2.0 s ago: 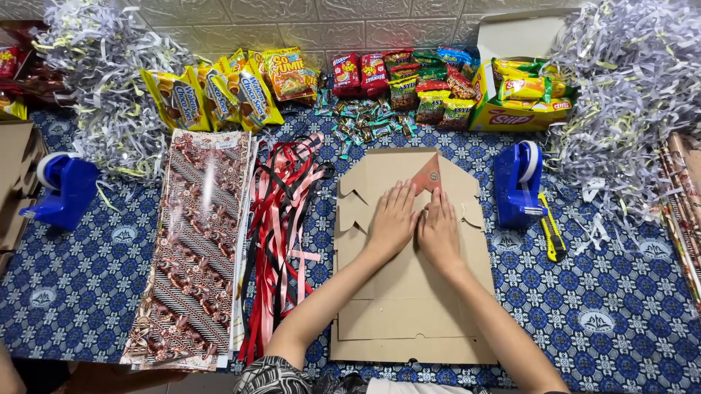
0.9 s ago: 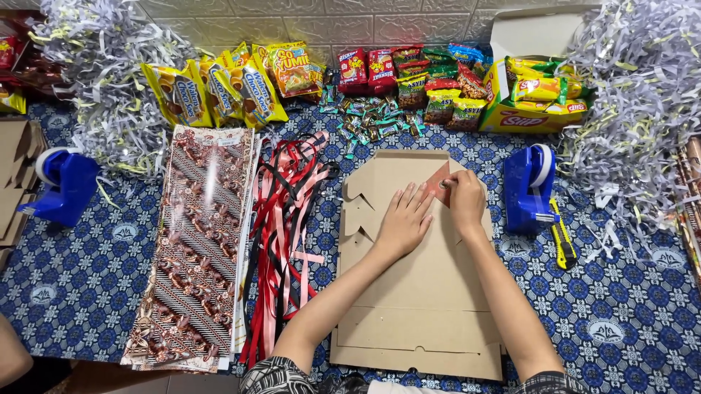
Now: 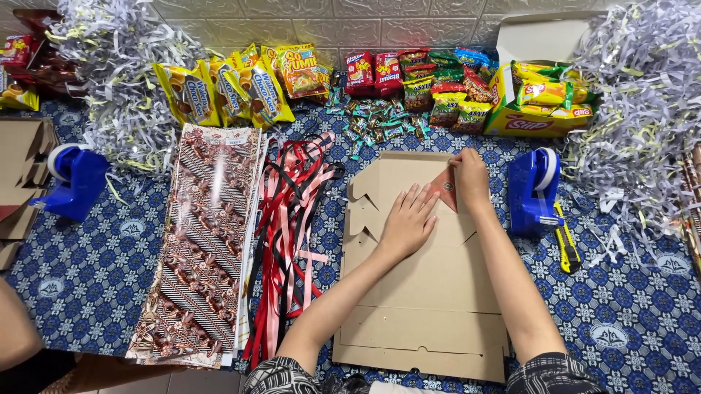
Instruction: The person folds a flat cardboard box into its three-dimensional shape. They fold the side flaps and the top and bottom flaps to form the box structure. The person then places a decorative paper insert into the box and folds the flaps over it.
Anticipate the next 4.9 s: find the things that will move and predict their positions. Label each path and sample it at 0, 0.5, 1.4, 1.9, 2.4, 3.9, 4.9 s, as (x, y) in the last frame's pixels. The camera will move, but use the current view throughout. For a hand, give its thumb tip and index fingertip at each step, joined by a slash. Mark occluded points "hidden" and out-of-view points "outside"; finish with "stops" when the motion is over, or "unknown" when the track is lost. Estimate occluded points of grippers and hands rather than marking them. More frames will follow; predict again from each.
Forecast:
left hand: (436, 218)/(438, 194) (435, 218)/(438, 193) (434, 219)/(436, 193) (434, 219)/(434, 192) (434, 217)/(425, 184) (434, 218)/(435, 193) (430, 220)/(426, 190)
right hand: (450, 162)/(457, 162) (449, 184)/(459, 183) (449, 176)/(449, 173) (451, 195)/(444, 193) (441, 184)/(441, 175) (445, 172)/(449, 155) (419, 213)/(420, 188)

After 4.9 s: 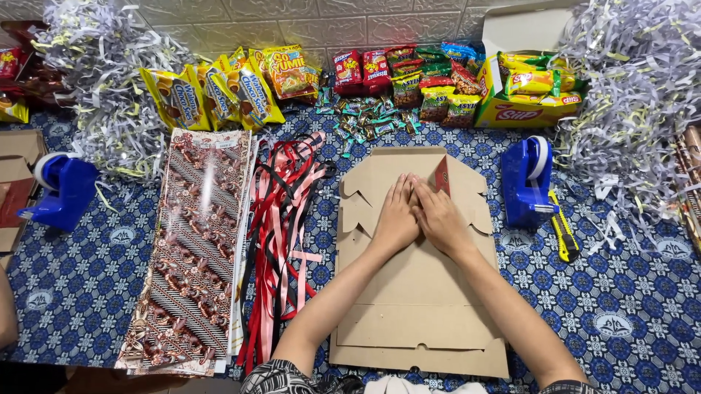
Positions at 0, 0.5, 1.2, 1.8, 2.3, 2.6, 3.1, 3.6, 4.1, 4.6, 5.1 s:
left hand: (423, 214)/(417, 183) (417, 202)/(416, 182) (351, 172)/(352, 150) (401, 192)/(397, 183) (399, 190)/(395, 183) (400, 188)/(396, 180) (382, 179)/(387, 174) (386, 180)/(377, 155) (387, 180)/(377, 166) (375, 182)/(376, 168) (381, 190)/(384, 182)
right hand: (410, 205)/(410, 179) (436, 195)/(444, 177) (437, 195)/(447, 177) (437, 194)/(448, 177) (437, 194)/(448, 177) (437, 193)/(448, 177) (436, 193)/(446, 175) (437, 191)/(446, 174) (438, 191)/(448, 172) (424, 194)/(429, 172) (407, 207)/(399, 190)

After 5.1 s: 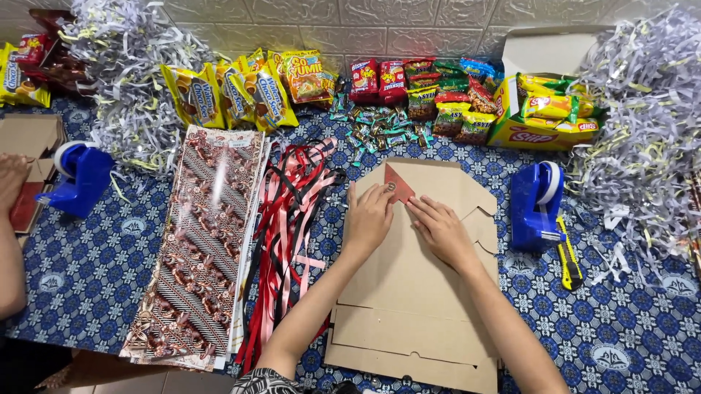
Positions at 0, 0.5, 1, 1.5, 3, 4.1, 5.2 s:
left hand: (390, 205)/(393, 197) (384, 217)/(382, 207) (381, 218)/(381, 209) (382, 220)/(380, 209) (384, 223)/(377, 206) (384, 222)/(377, 206) (382, 223)/(383, 211)
right hand: (414, 224)/(408, 206) (411, 210)/(408, 205) (380, 202)/(387, 198) (381, 173)/(391, 173) (390, 176)/(391, 177) (399, 210)/(390, 207) (391, 175)/(387, 177)

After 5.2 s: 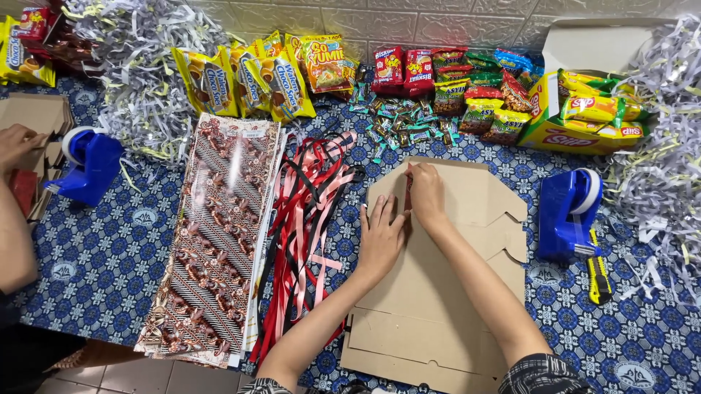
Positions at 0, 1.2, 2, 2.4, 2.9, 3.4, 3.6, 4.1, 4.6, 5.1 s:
brown cardboard box blank with red printed flaps: (440, 262) (443, 269) (443, 263) (442, 261) (447, 256) (444, 267) (445, 268) (435, 277) (436, 277) (442, 280)
left hand: (404, 228)/(406, 215) (409, 238)/(398, 205) (399, 205)/(399, 188) (407, 205)/(397, 183) (400, 195)/(395, 179) (390, 194)/(393, 175) (390, 193)/(394, 163) (402, 185)/(392, 169) (462, 238)/(454, 215) (428, 236)/(415, 208)
right hand: (414, 175)/(409, 177) (400, 246)/(415, 210) (412, 231)/(421, 206) (404, 205)/(423, 209) (433, 198)/(427, 187) (406, 229)/(398, 199) (427, 223)/(424, 200) (418, 251)/(429, 222) (431, 250)/(441, 224) (477, 202)/(497, 179)

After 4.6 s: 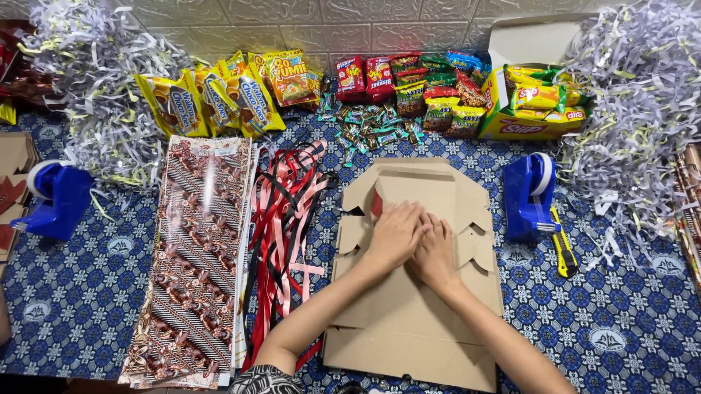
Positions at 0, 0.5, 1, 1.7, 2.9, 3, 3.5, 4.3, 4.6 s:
left hand: (431, 229)/(423, 209) (401, 231)/(387, 206) (393, 232)/(375, 207) (442, 208)/(454, 180) (389, 208)/(384, 184) (387, 212)/(381, 187) (388, 208)/(382, 183) (429, 203)/(429, 183) (393, 206)/(387, 184)
right hand: (407, 245)/(413, 219) (443, 195)/(457, 171) (434, 197)/(440, 188) (454, 202)/(452, 206) (396, 200)/(389, 175) (386, 203)/(388, 170) (419, 202)/(429, 164) (442, 209)/(450, 172) (442, 209)/(443, 179)

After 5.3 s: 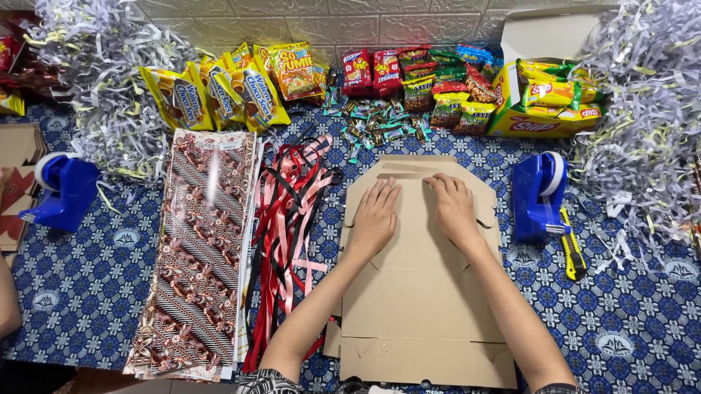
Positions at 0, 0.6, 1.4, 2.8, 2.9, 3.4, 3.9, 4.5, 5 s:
brown cardboard box blank with red printed flaps: (421, 275) (422, 269) (437, 261) (424, 256) stops
left hand: (392, 211)/(399, 187) (419, 299)/(414, 264) (417, 291)/(419, 259) (360, 235)/(341, 217) (354, 232)/(347, 214) (351, 220)/(347, 206) (390, 242)/(381, 212) (398, 238)/(392, 208) (395, 244)/(393, 211)
right hand: (446, 200)/(428, 181) (428, 172)/(425, 174) (487, 196)/(469, 195) (471, 195)/(459, 194) (474, 201)/(449, 189) (464, 306)/(431, 267) (458, 304)/(422, 272) (416, 291)/(419, 263) (364, 221)/(373, 193)

